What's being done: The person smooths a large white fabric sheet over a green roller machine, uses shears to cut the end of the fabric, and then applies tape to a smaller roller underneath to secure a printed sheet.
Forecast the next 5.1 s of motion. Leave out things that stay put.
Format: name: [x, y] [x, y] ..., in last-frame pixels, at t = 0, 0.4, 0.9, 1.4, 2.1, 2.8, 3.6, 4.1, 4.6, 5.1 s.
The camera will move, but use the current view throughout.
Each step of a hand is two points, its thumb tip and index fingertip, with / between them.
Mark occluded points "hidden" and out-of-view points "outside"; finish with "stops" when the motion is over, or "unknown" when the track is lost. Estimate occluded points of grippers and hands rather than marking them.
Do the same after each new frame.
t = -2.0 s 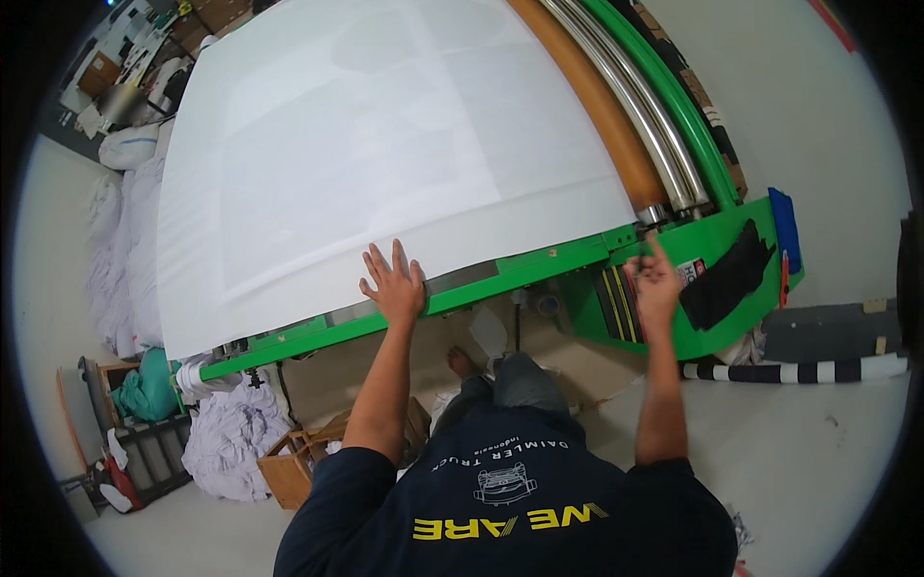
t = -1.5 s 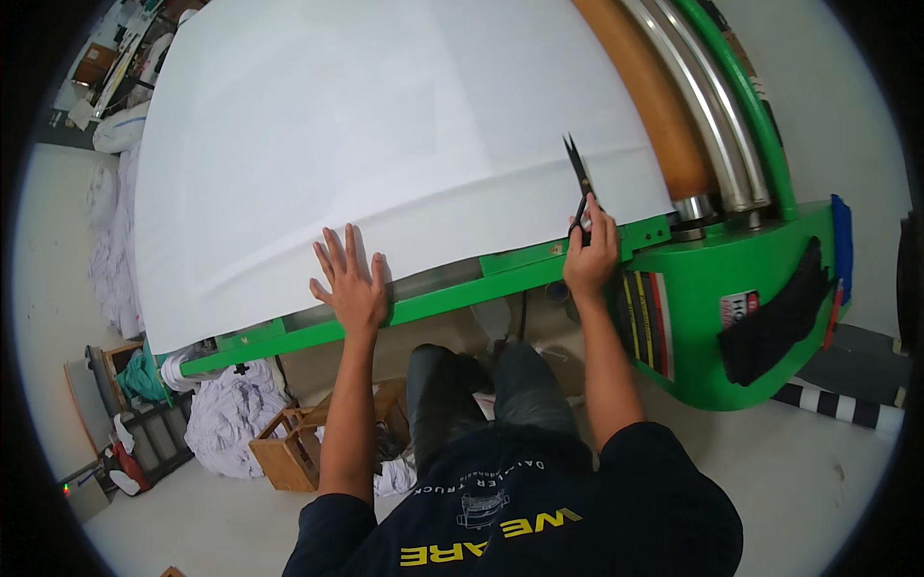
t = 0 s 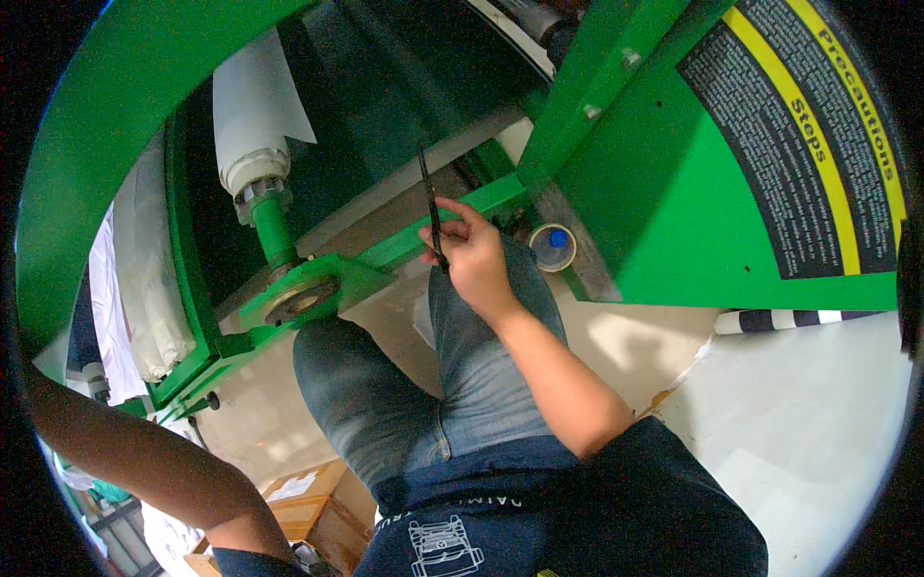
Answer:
black-handled shears: [433, 213] [456, 212] [512, 336] [525, 338] [525, 338] [525, 338] [520, 339] [516, 343] [449, 53] hidden
dark green mat: [383, 101] [383, 101] [383, 101] [359, 156] [389, 128] [376, 159] [372, 157] [376, 132] stops
right hand: [421, 229]/[430, 195] [454, 238]/[456, 203] [518, 393]/[521, 365] [472, 130]/[472, 130] [476, 120]/[471, 113] [479, 144]/[474, 141] [510, 392]/[527, 360] [518, 394]/[517, 351] [468, 53]/[452, 31] outside

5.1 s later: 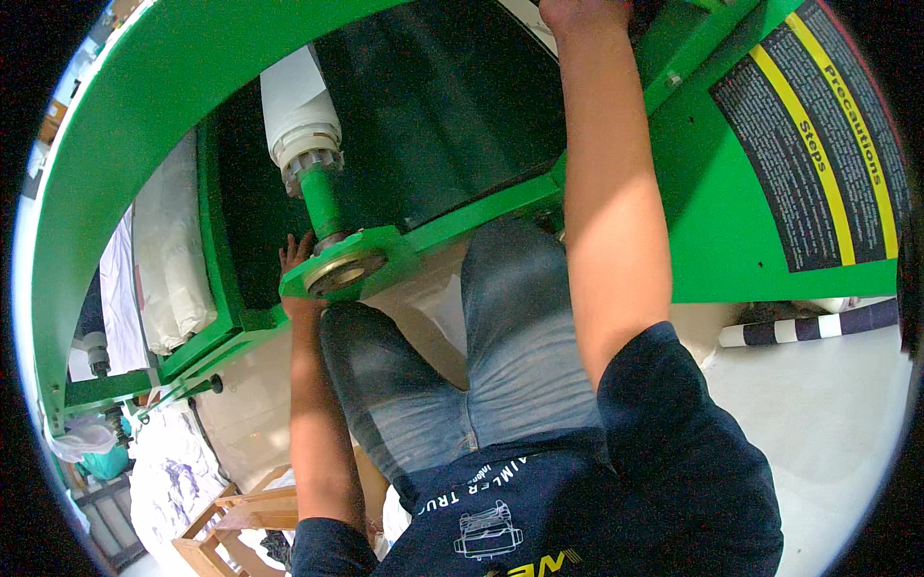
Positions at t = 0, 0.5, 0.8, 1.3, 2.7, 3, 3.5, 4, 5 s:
right hand: outside outside outside outside outside outside outside outside [831, 334]/[846, 292]

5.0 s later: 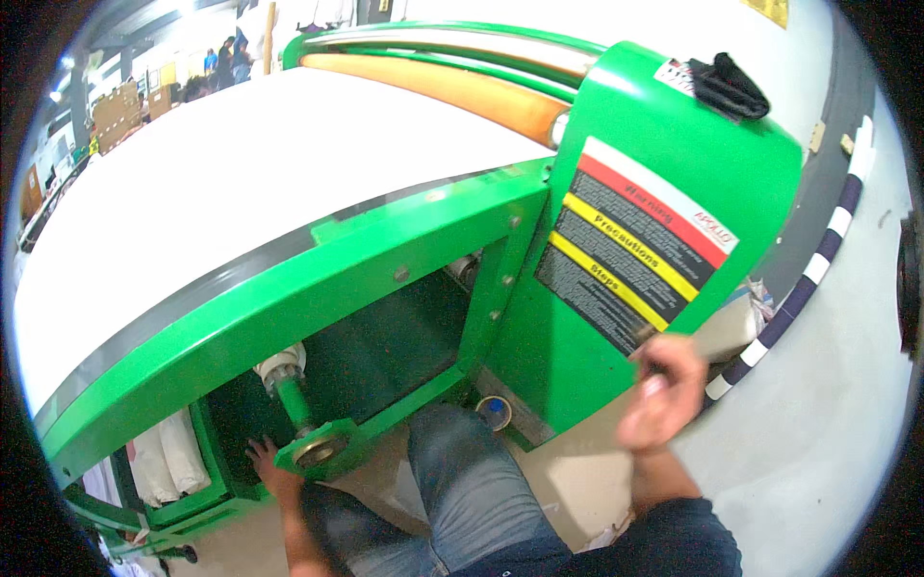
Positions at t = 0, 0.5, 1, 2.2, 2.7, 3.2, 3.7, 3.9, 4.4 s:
black-handled shears: [648, 358] [727, 87] hidden hidden hidden hidden hidden hidden hidden
masking tape roll: [492, 413] [492, 413] [492, 413] [447, 394] [395, 419] [368, 447] [371, 461] [372, 468] [383, 481]
left hand: [295, 458]/[264, 438] [284, 461]/[260, 444] [289, 466]/[263, 443] [312, 485]/[252, 463] [333, 486]/[275, 460] [368, 469]/[355, 451] [364, 484]/[360, 473] [366, 487]/[361, 478] [375, 512]/[367, 506]
right hand: [650, 382]/[654, 349] [730, 76]/[724, 80] [632, 379]/[639, 342] [448, 410]/[460, 359] [393, 445]/[397, 389] [378, 464]/[363, 413] [376, 480]/[366, 433] [382, 487]/[369, 441] [405, 503]/[408, 484]

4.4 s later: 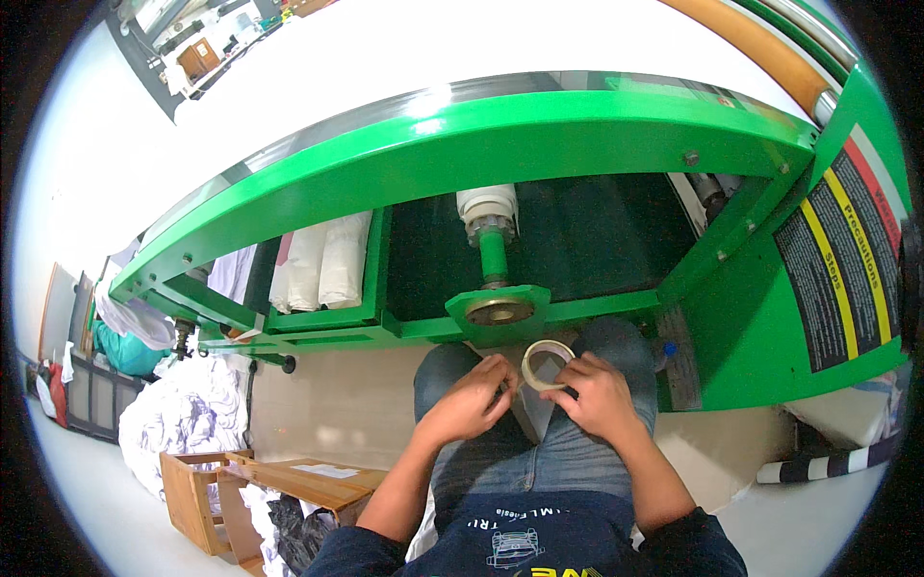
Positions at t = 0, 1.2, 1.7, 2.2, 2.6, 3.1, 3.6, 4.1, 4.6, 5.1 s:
masking tape roll: [547, 366] [544, 400] [597, 377] [642, 359] [675, 344] [665, 364] stops
strip of masking tape: hidden [521, 393] [520, 391] [625, 412] [568, 439] [517, 389] [503, 270] [568, 309] [587, 304] [547, 304]
left hand: [515, 393]/[511, 384] [486, 393]/[493, 383] [440, 388]/[458, 382] [556, 459]/[579, 440] [519, 392]/[532, 379] [488, 358]/[495, 347] [485, 239]/[491, 222] [543, 285]/[549, 274] [573, 290]/[570, 273] [528, 283]/[518, 272]
right hand: [548, 397]/[562, 381] [556, 410]/[567, 395] [591, 397]/[601, 392] [672, 351]/[665, 358] [669, 359]/[678, 348] [659, 400]/[661, 396] [592, 495]/[596, 498] [624, 473]/[630, 476] [641, 459]/[649, 464] [631, 321]/[628, 314]

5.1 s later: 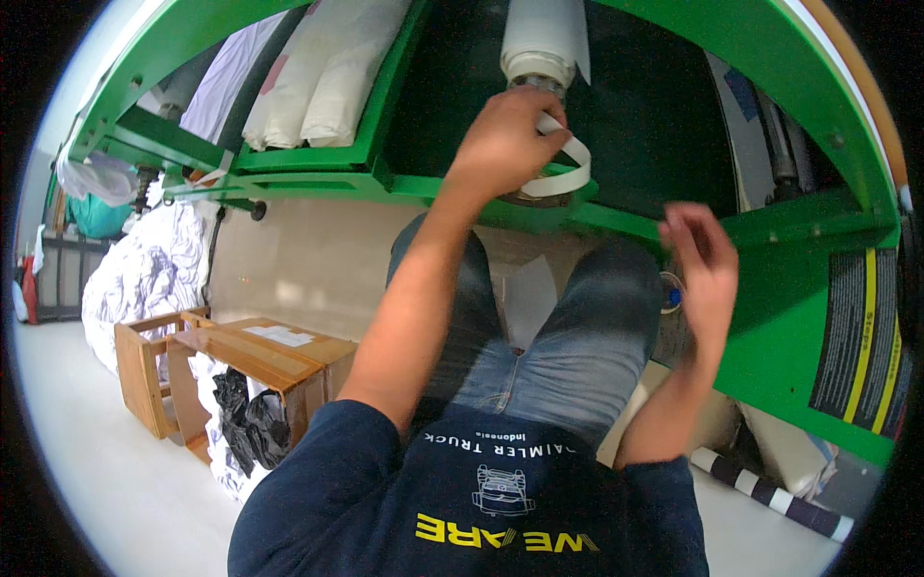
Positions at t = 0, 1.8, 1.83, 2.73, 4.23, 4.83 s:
strip of masking tape: [580, 166] [609, 136] [609, 130] [611, 142] [597, 130] [598, 134]
left hand: [565, 134]/[554, 121] [582, 124]/[576, 121] [580, 125]/[575, 123] [581, 129]/[577, 126] [574, 114]/[570, 110] [580, 117]/[573, 115]
right hand: [673, 217]/[668, 210] [633, 135]/[629, 137] [633, 134]/[629, 137] [632, 139]/[632, 141] [622, 132]/[618, 137] [626, 133]/[624, 137]

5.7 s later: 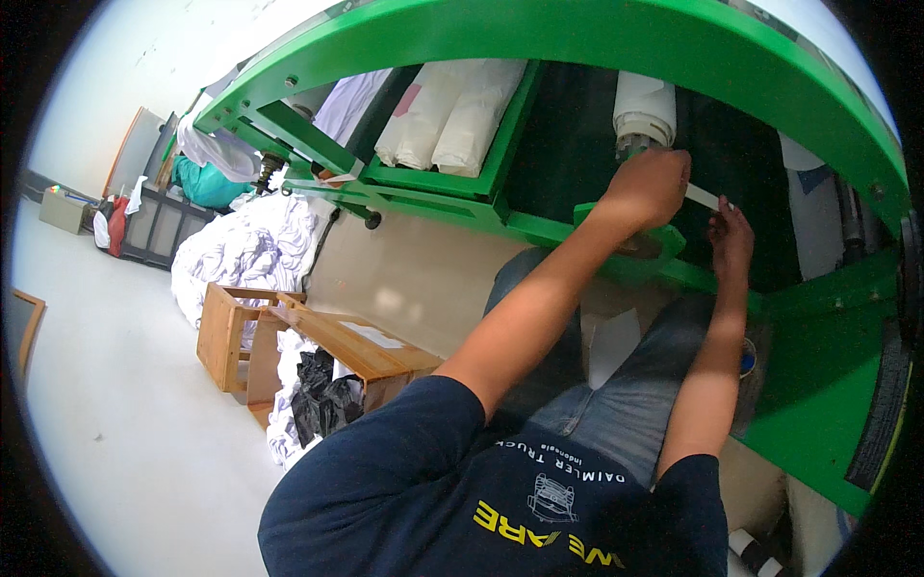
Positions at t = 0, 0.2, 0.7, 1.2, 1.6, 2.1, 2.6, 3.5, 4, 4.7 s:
strip of masking tape: [703, 196] [697, 194] [701, 196] [705, 198] [706, 196] [711, 197] [707, 195] [700, 194] [694, 193] [671, 189]
right hand: [722, 199]/[720, 200] [720, 197]/[716, 200] [722, 197]/[718, 199] [726, 195]/[722, 203] [727, 198]/[723, 204] [727, 196]/[723, 203] [725, 199]/[720, 198] [719, 195]/[716, 200] [714, 194]/[712, 199] [760, 155]/[763, 161]

